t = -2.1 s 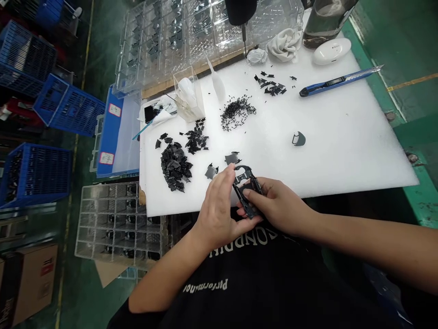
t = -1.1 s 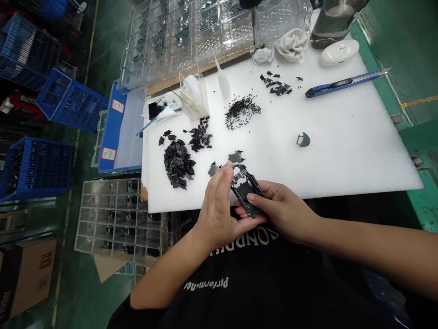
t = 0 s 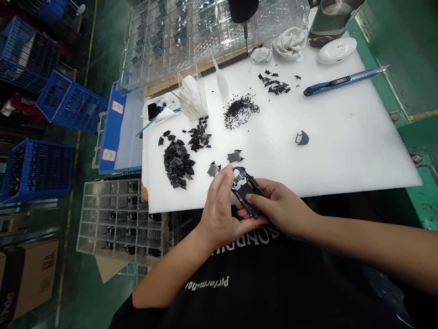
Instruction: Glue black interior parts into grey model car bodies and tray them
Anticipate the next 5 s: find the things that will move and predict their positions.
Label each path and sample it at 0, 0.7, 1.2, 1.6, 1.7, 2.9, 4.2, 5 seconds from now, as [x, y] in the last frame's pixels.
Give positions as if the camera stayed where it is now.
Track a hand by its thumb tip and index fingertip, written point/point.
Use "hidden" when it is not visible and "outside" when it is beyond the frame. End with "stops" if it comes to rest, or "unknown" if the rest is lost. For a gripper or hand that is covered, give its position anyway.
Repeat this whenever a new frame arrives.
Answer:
grey model car body: [248, 192] [252, 196] [252, 196] [249, 190] [250, 190] [256, 175] stops
small black interior part: hidden hidden hidden hidden hidden hidden [176, 161] [218, 190]
left hand: [268, 218]/[234, 172] [270, 221]/[239, 177] [269, 219]/[238, 178] [266, 215]/[233, 167] [266, 214]/[233, 167] [203, 177]/[204, 167] [181, 162]/[177, 154] [216, 196]/[217, 189]
right hand: [242, 195]/[242, 198] [244, 192]/[248, 200] [244, 193]/[247, 201] [243, 190]/[244, 197] [244, 190]/[244, 196] [265, 148]/[238, 162] stops

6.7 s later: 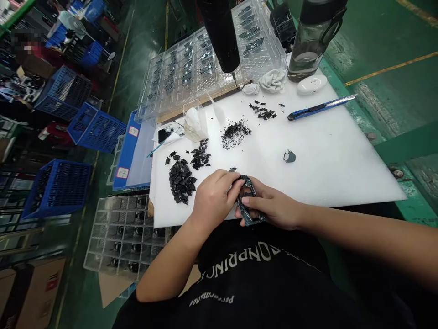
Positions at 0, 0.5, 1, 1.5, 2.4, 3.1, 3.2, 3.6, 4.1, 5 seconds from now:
grey model car body: [250, 200] [251, 199] [260, 199] [261, 200] [261, 198] [259, 200] stops
white glue bottle with long nozzle: [218, 113] [218, 113] [218, 113] [218, 113] [205, 164] [191, 168] [196, 168] [225, 178] [230, 182] [228, 182]
left hand: [240, 180]/[240, 177] [230, 178]/[233, 172] [210, 173]/[211, 168] [224, 141]/[214, 133] [201, 161]/[207, 146] [184, 167]/[194, 164] [188, 170]/[200, 166] [234, 180]/[228, 174] [240, 183]/[233, 179] [236, 185]/[231, 177]
right hand: [240, 197]/[233, 184] [241, 189]/[235, 182] [247, 176]/[242, 177] [249, 177]/[246, 180] [249, 177]/[245, 175] [248, 178]/[242, 180] [248, 179]/[242, 181] [247, 182]/[241, 183] stops

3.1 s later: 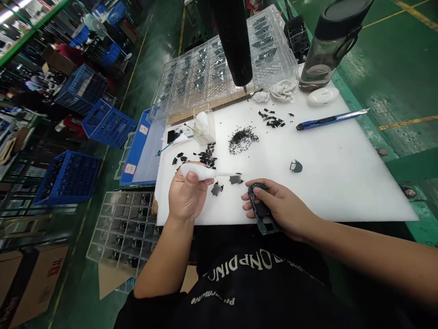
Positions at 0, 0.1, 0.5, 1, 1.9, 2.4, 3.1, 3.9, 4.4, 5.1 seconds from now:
white glue bottle with long nozzle: [199, 172] [204, 173] [230, 185] [234, 188] [232, 189] [222, 197] [222, 197] [194, 204] [195, 204] [196, 196]
left hand: [192, 171]/[201, 168] [196, 175]/[207, 171] [240, 187]/[234, 181] [246, 191]/[239, 186] [242, 193]/[237, 184] [232, 203]/[225, 190] [233, 202]/[226, 190] [200, 206]/[195, 197] [201, 206]/[194, 198] [204, 201]/[192, 183]

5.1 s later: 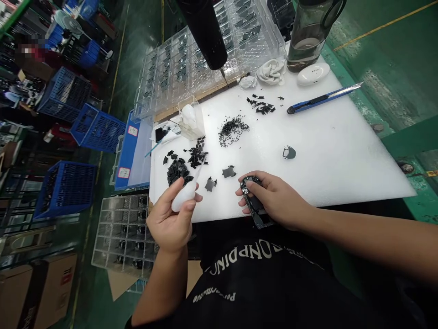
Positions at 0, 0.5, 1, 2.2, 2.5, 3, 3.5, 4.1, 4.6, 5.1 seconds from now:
white glue bottle with long nozzle: [185, 194] [168, 191] [158, 122] [202, 167] [197, 167] [137, 166] [147, 115] [141, 158] [196, 170] [183, 173]
thin applicator stick: hidden hidden hidden [236, 170] [235, 170] [180, 155] [188, 156] [198, 158] [228, 176] [224, 176]
left hand: [194, 198]/[179, 181] [186, 187]/[170, 183] [173, 118]/[169, 119] [226, 160]/[223, 161] [222, 158]/[220, 161] [164, 145]/[165, 148] [159, 111]/[160, 115] [164, 141]/[168, 145] [216, 162]/[215, 164] [207, 162]/[206, 163]

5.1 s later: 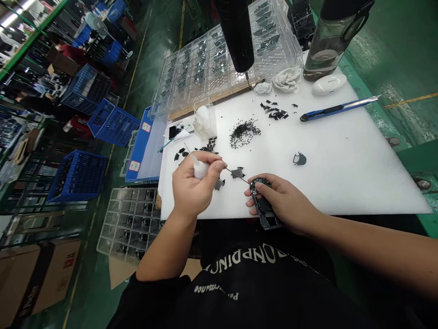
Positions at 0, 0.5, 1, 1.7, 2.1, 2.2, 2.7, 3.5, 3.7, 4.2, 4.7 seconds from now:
grey model car body: [264, 203] [264, 204] [264, 204] [265, 203] [263, 204] [262, 202] [263, 203] [263, 203] [263, 203] [270, 197] [275, 193]
white glue bottle with long nozzle: [200, 168] [141, 111] [173, 125] [218, 138] stops
thin applicator stick: [236, 175] [170, 115] [192, 130] hidden hidden hidden hidden hidden hidden hidden hidden
left hand: [222, 161]/[220, 162] [156, 105]/[158, 109] [182, 122]/[181, 122] [224, 142]/[219, 136] [212, 182]/[215, 177] [213, 190]/[218, 190] [217, 189]/[221, 189] [217, 188]/[222, 190] [218, 188]/[222, 190] [211, 186]/[216, 189] [158, 149]/[158, 150]
right hand: [254, 182]/[249, 183] [252, 180]/[249, 183] [253, 180]/[249, 183] [254, 181]/[249, 183] [253, 180]/[249, 184] [254, 181]/[250, 185] [255, 181]/[249, 185] [253, 180]/[250, 183] [253, 181]/[249, 183] [258, 174]/[251, 168] [259, 177]/[260, 176]

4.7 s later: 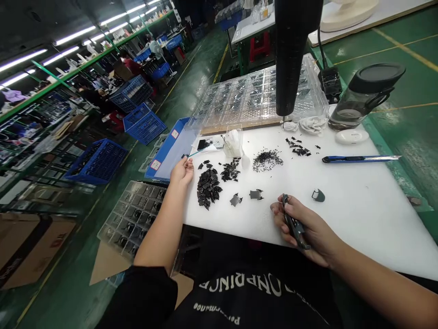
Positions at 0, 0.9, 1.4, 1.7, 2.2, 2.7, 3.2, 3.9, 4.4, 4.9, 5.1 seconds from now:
grey model car body: [294, 222] [294, 224] [294, 223] [293, 223] [294, 221] [293, 221] [291, 218] [285, 221] stops
thin blue paintbrush: [197, 153] [196, 151] [207, 148] [207, 152] [196, 152] [199, 144] [195, 140] [215, 183] [241, 207] [245, 209] [245, 210]
left hand: [187, 156]/[188, 158] [188, 152]/[189, 154] [207, 153]/[209, 153] [207, 157]/[209, 153] [188, 151]/[190, 154] [187, 143]/[188, 146] [189, 137]/[190, 139] [191, 182]/[195, 182] [225, 209]/[226, 204] [231, 213]/[233, 207] [231, 215]/[233, 209]
right hand: [282, 204]/[281, 203] [284, 201]/[272, 204] [284, 201]/[272, 203] [284, 201]/[272, 204] [287, 198]/[272, 199] [287, 199]/[271, 198] [292, 193]/[271, 197] [287, 197]/[268, 198] stops

